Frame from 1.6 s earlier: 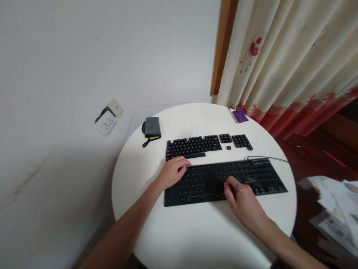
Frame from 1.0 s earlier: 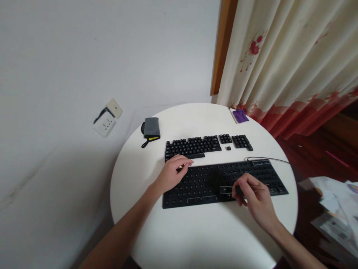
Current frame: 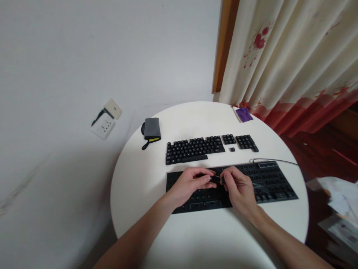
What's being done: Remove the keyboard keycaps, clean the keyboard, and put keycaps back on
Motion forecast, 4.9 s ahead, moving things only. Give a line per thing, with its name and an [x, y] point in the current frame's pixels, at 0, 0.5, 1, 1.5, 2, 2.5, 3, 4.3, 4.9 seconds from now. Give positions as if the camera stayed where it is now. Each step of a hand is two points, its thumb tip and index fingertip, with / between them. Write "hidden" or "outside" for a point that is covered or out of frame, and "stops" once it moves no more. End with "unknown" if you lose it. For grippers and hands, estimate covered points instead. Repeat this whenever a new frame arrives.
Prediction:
wire keycap puller: [225, 179] [223, 185] [220, 159] [219, 158] [215, 156] stops
black keycap: [214, 179] [212, 178] [214, 159] [212, 159] [210, 157] stops
left hand: [212, 178]/[214, 175] [212, 177]/[211, 172] [209, 175]/[212, 169] [206, 172]/[208, 167] [203, 169]/[204, 166] [201, 169]/[203, 165] [197, 169]/[197, 170] [201, 170]/[202, 169] [197, 167]/[199, 169]
right hand: [225, 173]/[221, 181] [215, 182]/[207, 177] [215, 159]/[213, 159] [215, 159]/[215, 158] stops

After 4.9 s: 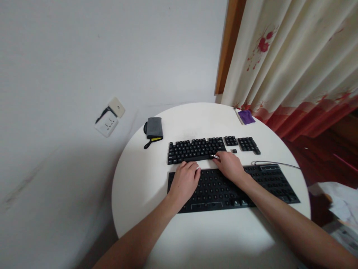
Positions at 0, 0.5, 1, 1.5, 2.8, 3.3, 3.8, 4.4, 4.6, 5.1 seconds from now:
wire keycap puller: [216, 157] [215, 157] [257, 167] [252, 201] [248, 193] [242, 192] [247, 185] [226, 158] [221, 156] [221, 156]
black keycap: hidden hidden [238, 203] [238, 203] [232, 192] [225, 190] [216, 178] [219, 158] stops
left hand: [199, 168]/[201, 169] [199, 168]/[201, 169] [203, 170]/[206, 173] [211, 177]/[215, 178] [222, 184]/[226, 175] [225, 189]/[228, 186] [214, 175]/[217, 174] [202, 162]/[206, 165] [201, 162]/[204, 166] [201, 161]/[204, 169]
right hand: [215, 159]/[217, 160] [214, 158]/[216, 160] [258, 154]/[244, 164] [251, 187]/[249, 199] [249, 180]/[242, 192] [231, 183]/[230, 196] [240, 175]/[230, 180] [222, 160]/[221, 159] [221, 160]/[222, 159] [221, 160]/[226, 161]

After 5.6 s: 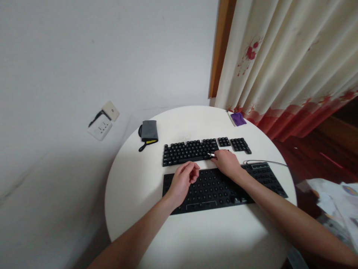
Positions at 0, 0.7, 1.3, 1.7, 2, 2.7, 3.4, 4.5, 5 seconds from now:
wire keycap puller: [213, 155] [256, 186] [247, 197] [246, 196] [245, 198] [226, 185] [226, 182] [220, 156] [219, 154]
black keycap: [235, 200] [235, 200] [235, 200] [238, 199] [237, 199] [212, 183] [212, 178] [216, 157] [216, 156]
left hand: [195, 162]/[198, 169] [197, 163]/[200, 171] [199, 164]/[202, 172] [199, 164]/[201, 171] [199, 164]/[201, 171] [211, 182]/[216, 174] [208, 175]/[211, 173] [198, 165]/[203, 172] [197, 164]/[202, 173]
right hand: [214, 159]/[216, 160] [257, 172]/[248, 182] [242, 186]/[242, 199] [237, 189]/[241, 201] [243, 189]/[243, 201] [224, 175]/[218, 185] [222, 174]/[218, 184] [219, 159]/[220, 160] [220, 158]/[223, 160]

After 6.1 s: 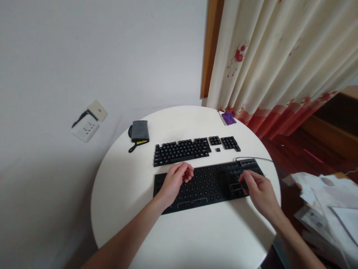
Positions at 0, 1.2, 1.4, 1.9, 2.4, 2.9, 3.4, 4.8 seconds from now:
wire keycap puller: [244, 185] [247, 191] [250, 189] [212, 177] [217, 182] [224, 185] [218, 163] [213, 152]
black keycap: [234, 194] [234, 194] [237, 191] [198, 178] [202, 179] [199, 174] [210, 163] [210, 154]
left hand: [189, 163]/[193, 171] [190, 164]/[194, 172] [194, 166]/[197, 173] [197, 175]/[202, 171] [199, 174]/[204, 175] [198, 174]/[199, 172] [192, 166]/[198, 171] [190, 164]/[193, 173]
right hand: [243, 171]/[241, 183] [244, 176]/[241, 189] [249, 175]/[243, 187] [210, 170]/[202, 178] [210, 176]/[204, 180] [217, 175]/[208, 173] [211, 165]/[211, 163] [214, 156]/[216, 157]

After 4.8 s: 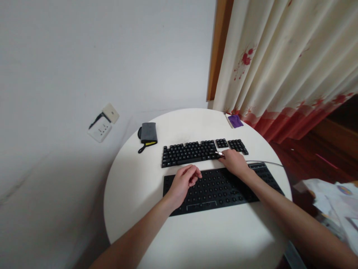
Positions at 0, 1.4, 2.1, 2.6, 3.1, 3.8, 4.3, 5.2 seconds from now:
wire keycap puller: [220, 154] [263, 192] [260, 193] [265, 195] [246, 187] [229, 192] [230, 186] [231, 159]
black keycap: hidden [253, 196] [253, 196] [255, 195] [233, 187] [216, 192] [217, 186] [224, 160]
left hand: [198, 166]/[201, 175] [200, 167]/[201, 175] [200, 167]/[202, 176] [201, 168]/[203, 177] [216, 186]/[218, 174] [216, 192]/[218, 189] [215, 189]/[216, 182] [201, 168]/[205, 172]
right hand: [221, 159]/[223, 159] [264, 182]/[261, 192] [258, 182]/[257, 194] [262, 182]/[260, 193] [247, 175]/[242, 185] [220, 186]/[217, 196] [222, 180]/[218, 185] [225, 164]/[225, 162]

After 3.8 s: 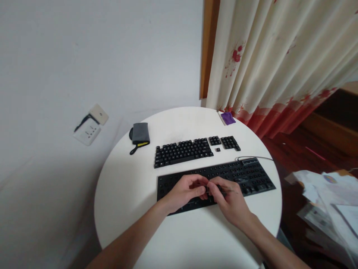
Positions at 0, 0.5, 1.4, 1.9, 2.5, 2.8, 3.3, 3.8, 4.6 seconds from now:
wire keycap puller: [220, 189] [222, 183] [223, 156] [223, 152] [222, 152] [221, 151] [267, 175] [256, 185] [264, 187]
black keycap: [208, 190] [209, 184] [217, 158] [218, 155] stops
left hand: [208, 189]/[211, 186] [208, 187]/[209, 180] [193, 167]/[197, 171] [193, 167]/[197, 175] stops
right hand: [211, 184]/[209, 194] [213, 178]/[209, 183] [218, 161]/[217, 159] [221, 156]/[221, 154] [220, 155]/[223, 156] [220, 154]/[223, 157] [265, 163]/[258, 170] [251, 180]/[251, 189] [263, 175]/[259, 184]

